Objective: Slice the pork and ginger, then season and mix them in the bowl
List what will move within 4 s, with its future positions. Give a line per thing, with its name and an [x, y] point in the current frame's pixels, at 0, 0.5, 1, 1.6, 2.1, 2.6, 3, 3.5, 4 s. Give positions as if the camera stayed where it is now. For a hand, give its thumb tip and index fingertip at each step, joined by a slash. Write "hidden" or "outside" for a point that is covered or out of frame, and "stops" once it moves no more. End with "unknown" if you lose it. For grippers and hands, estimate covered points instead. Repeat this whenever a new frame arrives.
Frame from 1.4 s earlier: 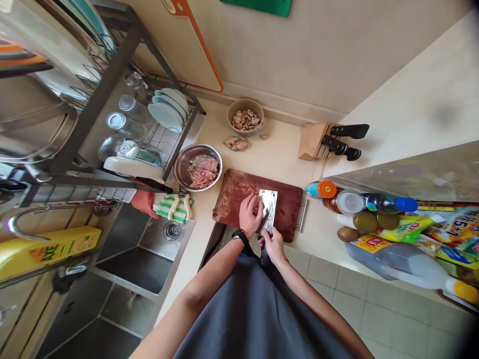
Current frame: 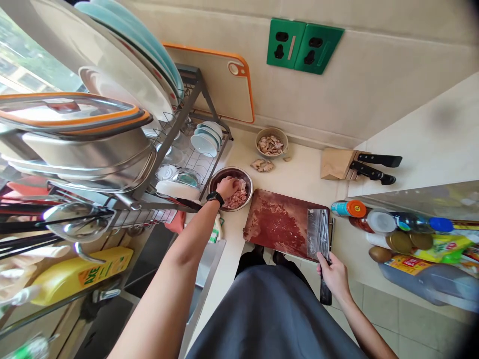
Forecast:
steel cleaver with black handle: [320, 244] [315, 248] [312, 244] [317, 248] [316, 243] [317, 242] [317, 243] [318, 242] [309, 232]
chunk of raw pork: [239, 185] [233, 177] [270, 209] [284, 217] [284, 219] [288, 222] [283, 226] [285, 225] [280, 224]
left hand: [237, 186]/[237, 182] [234, 177]/[230, 180] [276, 214]/[267, 211] [282, 221]/[276, 210] [287, 225]/[283, 220] [284, 234]/[291, 236] [285, 227]/[279, 225] [283, 227]/[285, 221] [285, 234]/[289, 230]
right hand: [318, 253]/[319, 261] [314, 258]/[314, 264] [313, 255]/[313, 261] [319, 258]/[319, 266] [320, 254]/[319, 262] [322, 254]/[321, 261] [320, 254]/[319, 260] [322, 254]/[320, 259] [319, 246]/[313, 245]

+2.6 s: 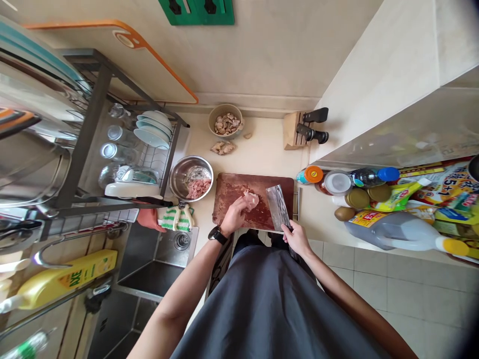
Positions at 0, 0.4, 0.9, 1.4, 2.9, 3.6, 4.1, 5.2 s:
steel cleaver with black handle: [279, 213] [280, 214] [280, 213] [270, 206] [248, 204] [233, 197] [256, 209] [260, 205]
left hand: [244, 212]/[249, 212] [248, 205]/[244, 204] [247, 206]/[249, 200] [251, 212]/[256, 208] [251, 208]/[251, 211] [250, 207]/[251, 210] [253, 210]/[252, 213] [253, 207]/[252, 208]
right hand: [282, 224]/[284, 230] [281, 224]/[283, 230] [282, 224]/[284, 228] [279, 217]/[275, 218] [266, 214]/[259, 207] [251, 204]/[248, 201] [276, 221]/[266, 212] [274, 212]/[266, 207]

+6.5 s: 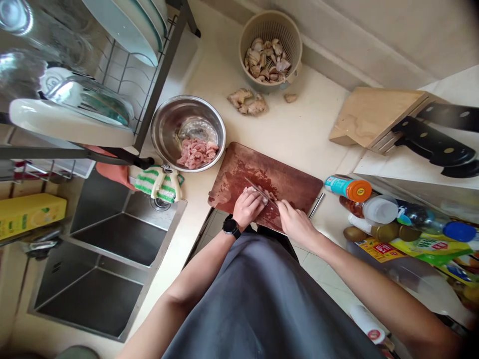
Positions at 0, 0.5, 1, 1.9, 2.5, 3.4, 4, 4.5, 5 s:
steel cleaver with black handle: [266, 196] [266, 207] [253, 196] [264, 203] [262, 201] [264, 207] [262, 204] [267, 203] [257, 203]
left hand: [264, 202]/[265, 199] [262, 204]/[259, 207] [262, 202]/[261, 201] [261, 201]/[259, 203] [263, 202]/[262, 199] [262, 206]/[259, 207] stops
right hand: [285, 214]/[278, 204] [290, 227]/[280, 214] [277, 215]/[269, 204] [287, 227]/[276, 212] [281, 220]/[274, 210] [284, 229]/[275, 216] [280, 221]/[274, 212] [282, 220]/[275, 211] [276, 222]/[269, 210]

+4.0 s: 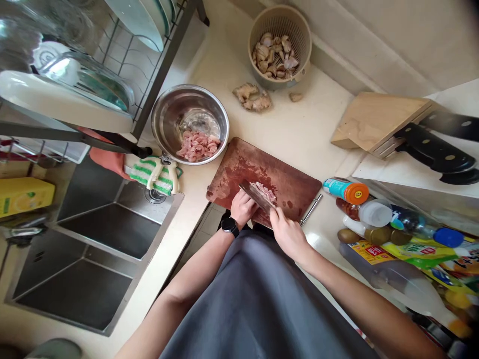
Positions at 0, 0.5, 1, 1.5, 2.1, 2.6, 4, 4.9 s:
steel cleaver with black handle: [260, 201] [266, 201] [256, 200] [245, 185] [270, 193] [253, 197] [269, 203] [243, 186]
right hand: [277, 219]/[272, 210] [279, 219]/[273, 209] [274, 220]/[267, 208] [266, 208]/[260, 202] [280, 213]/[275, 205] [267, 216]/[263, 211] [283, 224]/[276, 211] [264, 209]/[260, 204]

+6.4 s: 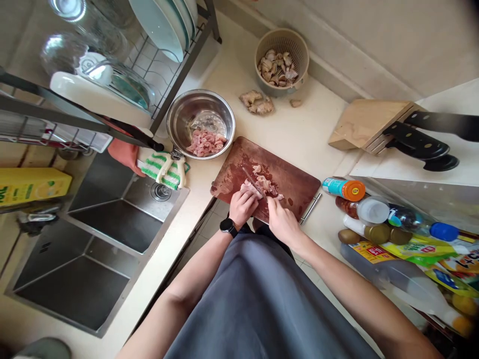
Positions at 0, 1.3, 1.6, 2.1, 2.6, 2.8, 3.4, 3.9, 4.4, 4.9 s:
steel cleaver with black handle: [257, 186] [254, 196] [253, 192] [253, 191] [257, 201] [249, 192] [247, 179] [256, 201] [253, 196] [252, 198]
chunk of raw pork: [252, 189] [251, 192] [250, 191] [249, 192] [249, 195] [249, 195] [251, 190] [249, 196] [248, 194] [248, 198]
right hand: [272, 209]/[266, 196] [273, 217]/[266, 204] [265, 209]/[260, 201] [271, 212]/[264, 204] [273, 223]/[267, 211] [262, 208]/[258, 201] [260, 200]/[256, 192] [269, 218]/[263, 210] [267, 214]/[263, 209] [269, 220]/[263, 210]

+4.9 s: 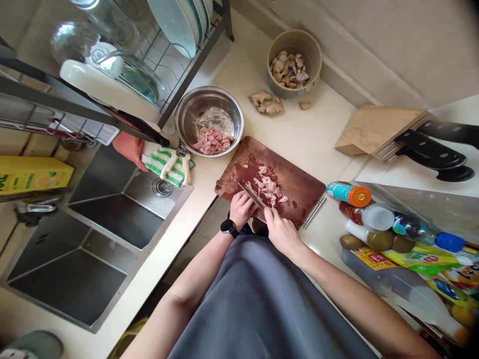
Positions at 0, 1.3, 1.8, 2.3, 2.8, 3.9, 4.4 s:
steel cleaver with black handle: [256, 198] [258, 201] [259, 199] [256, 203] [264, 206] [254, 199] [258, 189]
right hand: [273, 221]/[266, 211] [269, 219]/[265, 211] [273, 217]/[267, 210] [273, 224]/[267, 213] [275, 221]/[268, 214] [267, 217]/[263, 212] [269, 211]/[265, 200]

